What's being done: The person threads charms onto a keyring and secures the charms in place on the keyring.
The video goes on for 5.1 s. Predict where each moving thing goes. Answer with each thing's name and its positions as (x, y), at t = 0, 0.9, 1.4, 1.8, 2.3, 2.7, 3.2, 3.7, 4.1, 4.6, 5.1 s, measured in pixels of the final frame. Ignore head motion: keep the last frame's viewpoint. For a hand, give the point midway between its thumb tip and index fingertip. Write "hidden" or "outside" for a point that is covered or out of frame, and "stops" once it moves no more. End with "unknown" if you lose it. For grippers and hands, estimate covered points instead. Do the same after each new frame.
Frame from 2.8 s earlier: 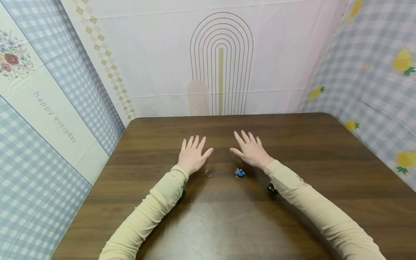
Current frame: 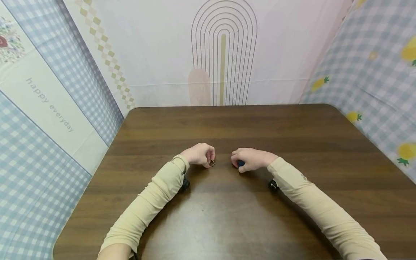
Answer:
metal keyring: (211, 163) (217, 157) (220, 140) (221, 136) (222, 136) (223, 136) (222, 135) (223, 134) stops
small blue charm: (240, 164) (239, 155) (233, 145) (233, 141) (229, 139) (227, 138) (228, 140) (227, 138) (229, 137) hidden hidden
left hand: (211, 164) (219, 157) (222, 141) (222, 138) (224, 137) (224, 138) (226, 134) stops
right hand: (241, 168) (233, 151) (228, 140) (228, 134) (228, 133) (227, 132) (227, 134) (227, 133) stops

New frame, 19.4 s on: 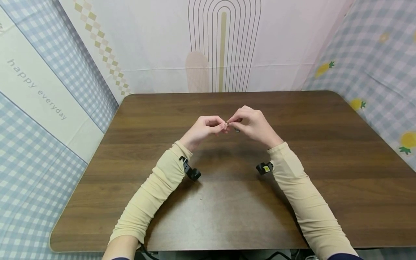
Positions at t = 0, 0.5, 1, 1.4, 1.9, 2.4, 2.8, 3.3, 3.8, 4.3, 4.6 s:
left hand: (228, 127) (227, 130) (228, 130) (228, 127) (226, 125) (227, 122) stops

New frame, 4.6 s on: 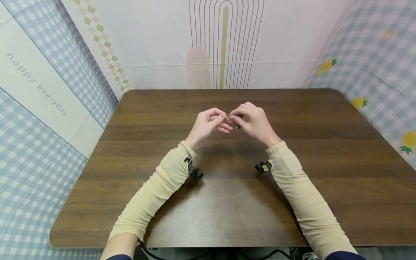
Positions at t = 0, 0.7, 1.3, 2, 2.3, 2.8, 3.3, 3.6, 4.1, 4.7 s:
metal keyring: (227, 117) (225, 118) (226, 118) (227, 118) (227, 119) (226, 124) (225, 127) (223, 125) (223, 126) (226, 120)

